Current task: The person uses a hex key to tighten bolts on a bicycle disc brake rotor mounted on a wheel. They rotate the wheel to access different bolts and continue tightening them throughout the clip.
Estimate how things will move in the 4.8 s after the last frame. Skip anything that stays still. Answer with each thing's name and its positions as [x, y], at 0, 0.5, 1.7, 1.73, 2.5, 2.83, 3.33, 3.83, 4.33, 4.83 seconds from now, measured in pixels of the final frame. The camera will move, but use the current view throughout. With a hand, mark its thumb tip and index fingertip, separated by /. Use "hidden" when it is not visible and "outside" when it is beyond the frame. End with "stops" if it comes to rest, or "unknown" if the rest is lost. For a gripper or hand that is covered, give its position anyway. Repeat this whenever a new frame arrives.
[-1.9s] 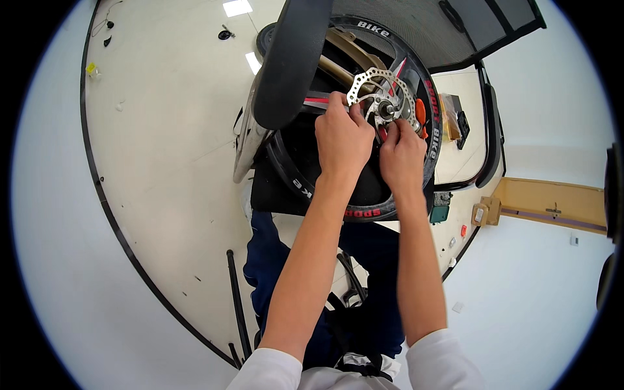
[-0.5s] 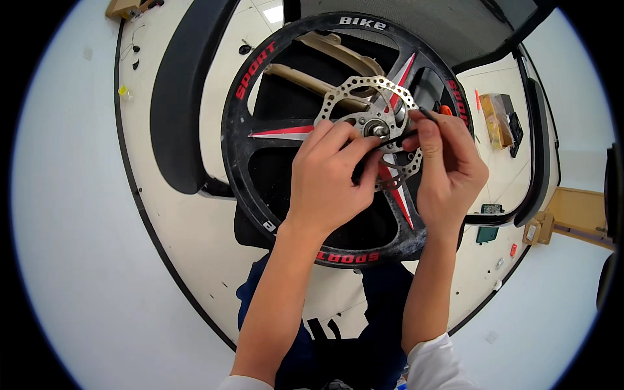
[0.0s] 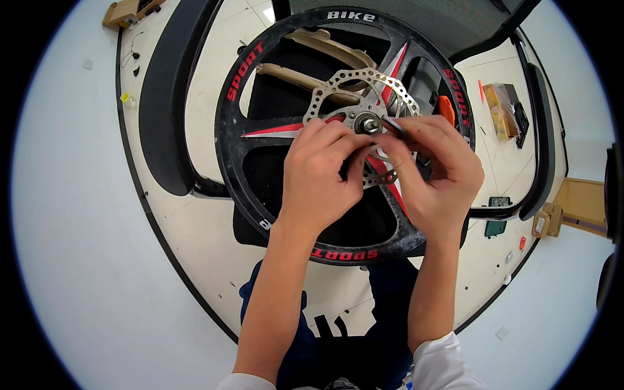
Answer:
black L-shaped hex key: [392, 131] [389, 138] [404, 135] [408, 135] [390, 134] [377, 141] [384, 132] [415, 134] [410, 131] [415, 112]
left hand: [362, 153]/[367, 140] [370, 150]/[368, 134] [370, 150]/[372, 133] [369, 149]/[373, 134] [367, 150]/[377, 134] [367, 152]/[374, 138] [370, 155]/[376, 141] [361, 140]/[365, 129] [380, 142]/[384, 124] [391, 140]/[396, 123]
right hand: [390, 138]/[391, 121] [382, 139]/[386, 119] [388, 141]/[396, 118] [388, 139]/[397, 116] [393, 140]/[390, 114] [379, 145]/[383, 125] [374, 142]/[388, 135] [432, 111]/[436, 101] [425, 120]/[429, 108] [401, 120]/[412, 94]

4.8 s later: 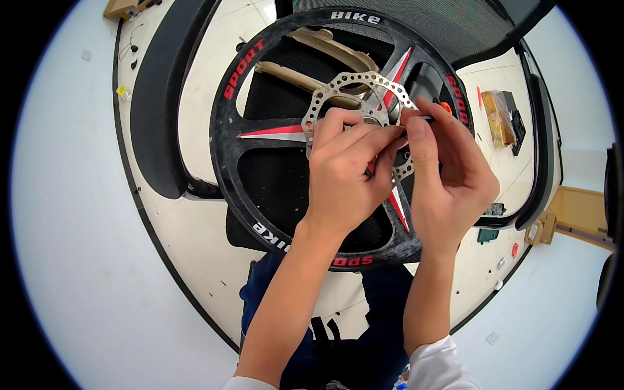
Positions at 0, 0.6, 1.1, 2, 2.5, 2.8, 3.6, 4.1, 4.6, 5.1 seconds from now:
black L-shaped hex key: [419, 120] [430, 134] [426, 151] [425, 127] [443, 141] [443, 127] [497, 140] [499, 139] [499, 139] [493, 134]
left hand: [392, 147]/[398, 130] [399, 161]/[405, 135] [394, 150]/[385, 143] [395, 147]/[395, 129] [392, 148]/[393, 138] [394, 148]/[391, 134] [389, 142]/[387, 127] [373, 149]/[380, 139] [369, 140]/[375, 130] [367, 153]/[377, 140]
right hand: [404, 128]/[417, 101] [424, 128]/[433, 103] [400, 122]/[424, 96] [406, 133]/[410, 123] [410, 135]/[422, 125] [421, 128]/[418, 113] [500, 132]/[496, 115] [495, 133]/[492, 115] [494, 133]/[489, 114] [488, 129]/[485, 111]

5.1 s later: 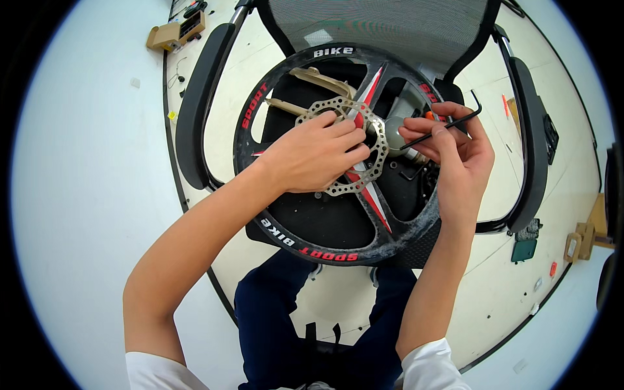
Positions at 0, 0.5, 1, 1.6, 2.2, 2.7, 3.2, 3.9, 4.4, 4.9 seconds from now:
black L-shaped hex key: [447, 127] [436, 139] [440, 143] [432, 140] [425, 137] [368, 147] hidden hidden hidden hidden
left hand: [347, 163]/[352, 151] [347, 160]/[352, 149] [352, 159]/[355, 146] [357, 161]/[357, 143] [342, 138]/[336, 130] [299, 194]/[294, 184] [342, 171]/[358, 156] [313, 148]/[321, 142] [336, 148]/[351, 138] [335, 132]/[333, 129]
right hand: [438, 123]/[434, 107] [423, 141]/[418, 123] [433, 140]/[429, 126] [425, 137]/[420, 124] [413, 135]/[411, 122] [351, 150]/[354, 147] [356, 165]/[357, 155] [351, 158]/[351, 157] [348, 155]/[344, 150] [338, 157]/[340, 141]

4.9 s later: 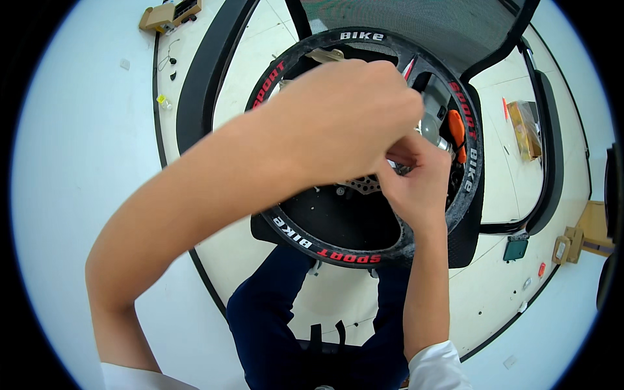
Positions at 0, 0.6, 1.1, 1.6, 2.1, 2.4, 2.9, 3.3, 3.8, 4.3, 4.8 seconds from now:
black L-shaped hex key: hidden [430, 134] [437, 140] [410, 141] [399, 149] [410, 141] [404, 152] [406, 148] [405, 152] [402, 145] [417, 161]
left hand: [379, 123]/[378, 119] [360, 165]/[360, 153] [365, 160]/[361, 157] [362, 177]/[368, 158] [363, 172]/[368, 154] [362, 172]/[369, 154] [374, 168]/[372, 155] [371, 160]/[372, 147] [378, 160]/[373, 152] [377, 162]/[380, 148] [373, 160]/[369, 150]
right hand: [372, 151]/[375, 133] [423, 129]/[418, 119] [423, 145]/[424, 127] [390, 148]/[391, 129] [389, 155]/[389, 137] [388, 153]/[389, 141] [381, 155]/[377, 137] [385, 150]/[392, 136] [382, 154]/[391, 123] [386, 155]/[393, 133] [391, 152]/[406, 129]

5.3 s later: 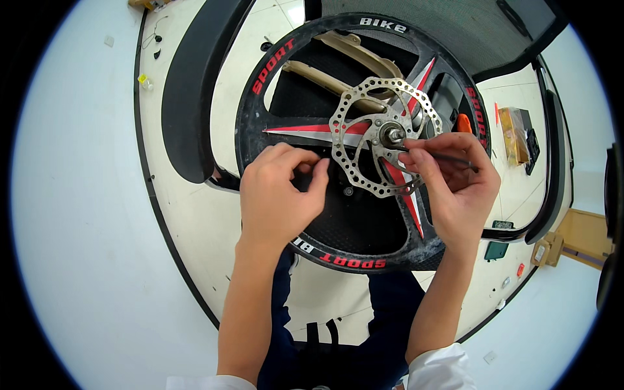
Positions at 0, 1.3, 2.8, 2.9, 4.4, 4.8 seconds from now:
black L-shaped hex key: [441, 158] [412, 129] [417, 128] [414, 133] [409, 137] [443, 142]
left hand: [318, 167]/[313, 162] [377, 147]/[385, 135] [383, 146]/[395, 124] [382, 145]/[394, 125] [387, 149]/[392, 123] [360, 140]/[360, 124]
right hand: [420, 153]/[431, 141] [440, 132]/[418, 120] [397, 138]/[409, 124] [396, 138]/[408, 124] [398, 135]/[408, 118] [448, 127]/[450, 120]

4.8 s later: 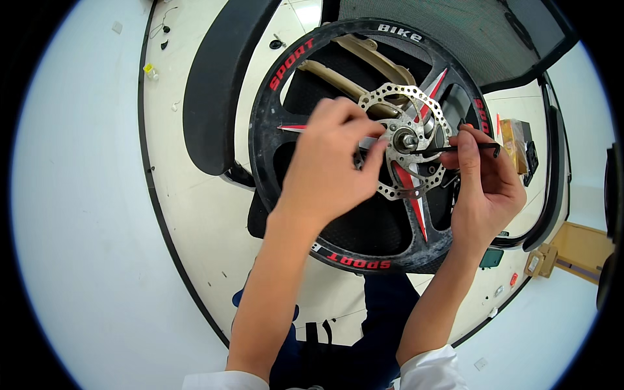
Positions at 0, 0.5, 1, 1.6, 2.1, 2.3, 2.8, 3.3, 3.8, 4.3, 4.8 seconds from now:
black L-shaped hex key: [454, 149] [449, 134] [439, 132] [437, 117] [422, 114] [420, 117] [428, 111] [438, 112] [428, 110] [504, 116] [447, 177]
left hand: [374, 142]/[376, 127] [386, 142]/[387, 125] [391, 137]/[397, 121] [405, 131]/[415, 114] [403, 127]/[407, 113] [402, 129]/[403, 114] [399, 130]/[404, 110] [401, 131]/[407, 116] [386, 133]/[393, 118] [390, 131]/[389, 121] [387, 124]/[387, 116]
right hand: [460, 136]/[462, 129] [455, 130]/[456, 120] [431, 127]/[434, 117] [432, 119]/[434, 96] [443, 105]/[431, 92] [419, 117]/[429, 96] [414, 116]/[421, 93] [421, 112]/[427, 69] [426, 115]/[418, 104] [492, 124]/[482, 108] [422, 184]/[438, 179]

